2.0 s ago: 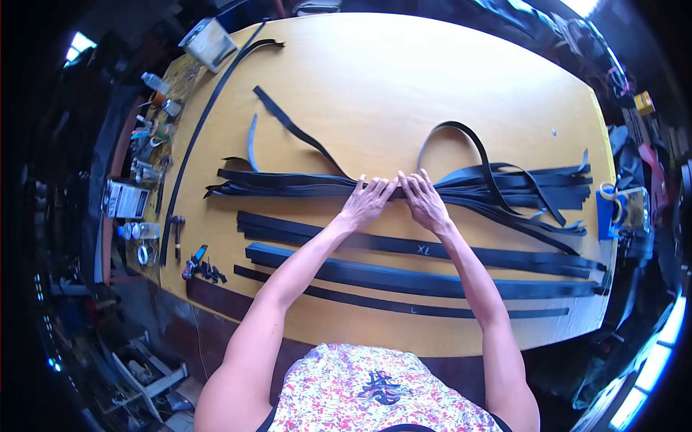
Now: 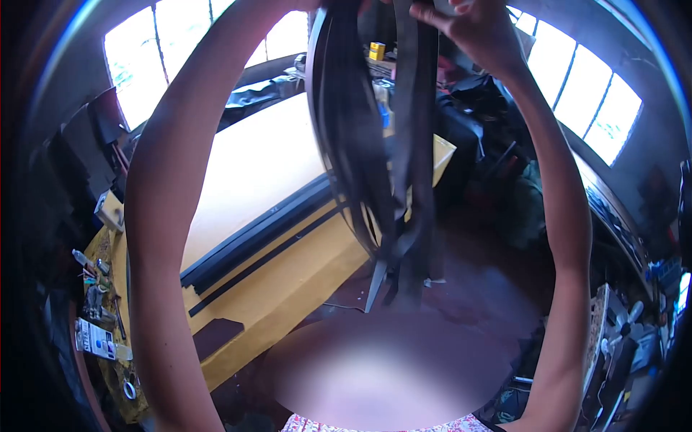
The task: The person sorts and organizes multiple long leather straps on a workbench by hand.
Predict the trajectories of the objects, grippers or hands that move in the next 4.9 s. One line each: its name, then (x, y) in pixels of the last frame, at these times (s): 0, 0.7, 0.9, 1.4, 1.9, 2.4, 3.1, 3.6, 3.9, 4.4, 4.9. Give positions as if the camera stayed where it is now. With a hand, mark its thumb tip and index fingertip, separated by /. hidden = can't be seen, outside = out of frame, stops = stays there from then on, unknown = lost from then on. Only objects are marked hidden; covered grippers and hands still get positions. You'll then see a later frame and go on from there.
bundle of black leather straps: hidden (515, 134) (551, 145) (568, 178) (533, 201) (513, 220) (505, 225) (505, 192) (446, 246) (364, 275) (341, 189)

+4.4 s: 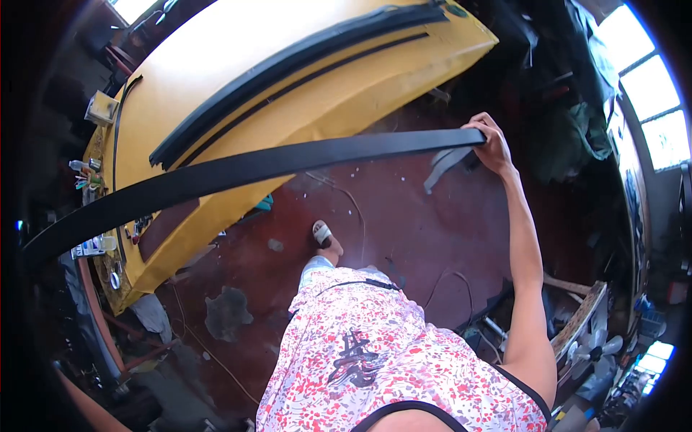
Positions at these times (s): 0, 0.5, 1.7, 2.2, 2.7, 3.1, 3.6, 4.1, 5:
bundle of black leather straps: (270, 162) (273, 39) (349, 54) (344, 71) (345, 78) (352, 81) (307, 101) (258, 132) (212, 143)
left hand: (60, 243)/(44, 213) (62, 221)/(51, 200) (152, 198)/(151, 185) (176, 207)/(174, 188) (186, 204)/(184, 188) (179, 215)/(175, 198) (190, 201)/(182, 189) (188, 207)/(182, 197) (178, 211)/(179, 209)
right hand: (471, 138)/(465, 129) (467, 50)/(466, 37) (464, 18)/(461, 17) (460, 27)/(457, 24) (459, 42)/(447, 31) (449, 45)/(440, 38) (451, 49)/(439, 39) (264, 131)/(247, 120) (182, 181)/(179, 177)

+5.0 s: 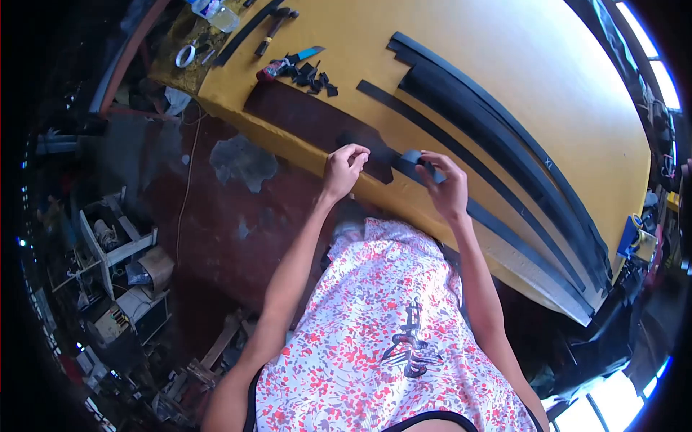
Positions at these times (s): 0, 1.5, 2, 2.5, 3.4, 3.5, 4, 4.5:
bundle of black leather straps: (487, 219) (482, 218) (482, 218) (483, 218) (492, 225) (492, 226) (495, 224) (505, 228)
left hand: (365, 155)/(367, 152) (391, 162)/(395, 153) (392, 162)/(397, 154) (390, 164)/(395, 157) (404, 165)/(411, 158) (407, 164)/(414, 157) (407, 164)/(415, 155) (411, 160)/(421, 151)

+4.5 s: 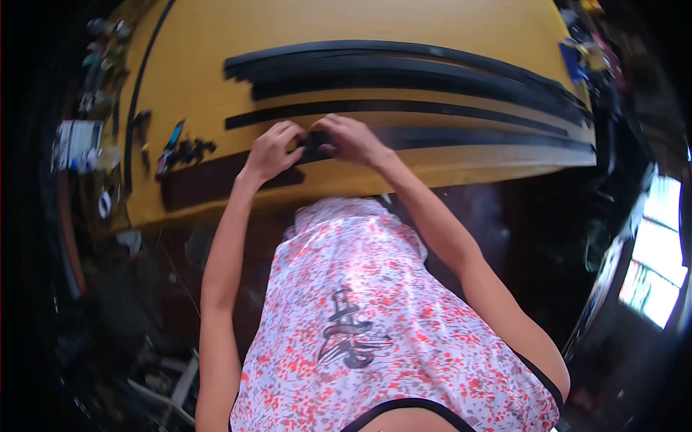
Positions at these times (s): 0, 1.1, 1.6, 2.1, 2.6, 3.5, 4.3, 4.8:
bundle of black leather straps: (432, 137) (451, 140) (438, 140) stops
plain black leather strap: hidden hidden hidden hidden hidden (419, 129) (442, 60) (400, 151)
left hand: (300, 150)/(300, 136) (286, 175)/(283, 164) (293, 159)/(293, 148) (295, 142)/(294, 133) (301, 140)/(302, 132) (267, 111)/(270, 94) (298, 117)/(300, 104) (290, 173)/(289, 172)
right hand: (324, 147)/(318, 130) (387, 151)/(386, 133) (393, 141)/(395, 125) (378, 148)/(377, 133) (367, 149)/(363, 132) (345, 124)/(347, 118) unknown

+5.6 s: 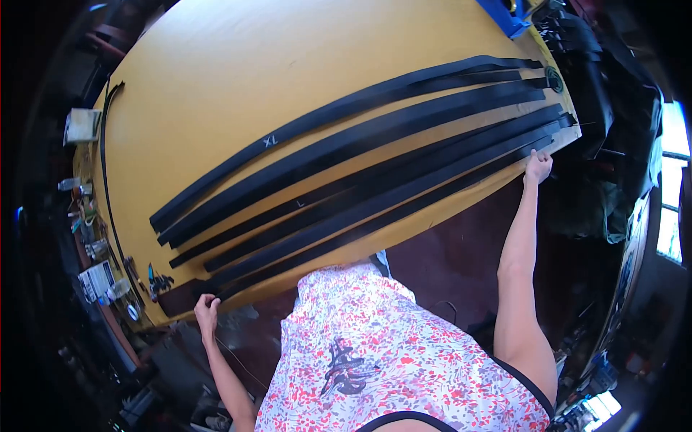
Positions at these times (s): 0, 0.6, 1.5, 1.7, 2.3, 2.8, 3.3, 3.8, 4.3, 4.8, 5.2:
black leather strap marked L: (303, 203) (305, 199) (288, 208) (267, 236) (332, 252) (376, 234) (410, 214) (408, 218) (370, 238) stops
plain black leather strap: (351, 235) (379, 219) stops
left hand: (216, 300)/(213, 299) (184, 261)/(182, 252) (167, 274)/(164, 273) (138, 302)/(137, 300) (183, 313)/(183, 309) (214, 304)/(209, 300) (228, 306)/(224, 304) (222, 301)/(218, 298) (218, 301)/(212, 298) stops
right hand: (535, 150)/(544, 149) (294, 231)/(293, 229) (221, 258)/(227, 256) (246, 227)/(243, 228) (566, 157)/(561, 148) (538, 149)/(536, 147) (548, 145)/(544, 147) (542, 147)/(536, 151) (534, 152)/(534, 155) stops

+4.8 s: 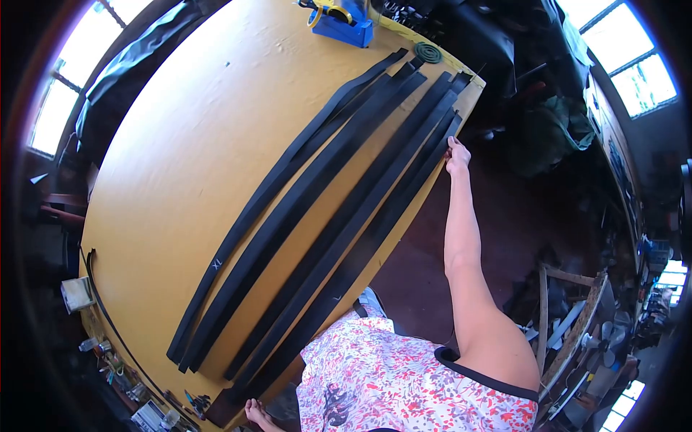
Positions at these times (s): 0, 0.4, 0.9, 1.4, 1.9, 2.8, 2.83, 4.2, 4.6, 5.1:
black leather strap marked L: (337, 298) (340, 297) (351, 286) (333, 303) (328, 312) (338, 298) (339, 298) (322, 293) (294, 258) (279, 277)
left hand: (251, 399)/(247, 399) (252, 400)/(248, 399) (254, 398)/(251, 398) (255, 396)/(252, 398) (254, 399)/(252, 399) (252, 399)/(248, 399) (252, 399)/(248, 399) (225, 411)/(222, 408) (208, 383)/(206, 381) (261, 375)/(260, 372)
right hand: (448, 136)/(449, 136) (449, 136)/(450, 137) (453, 124)/(447, 128) (436, 173)/(437, 162) (421, 193)/(415, 176) (448, 135)/(450, 137) (448, 135)/(450, 136) (456, 97)/(460, 100) (424, 89)/(426, 89) (423, 160)/(422, 160)

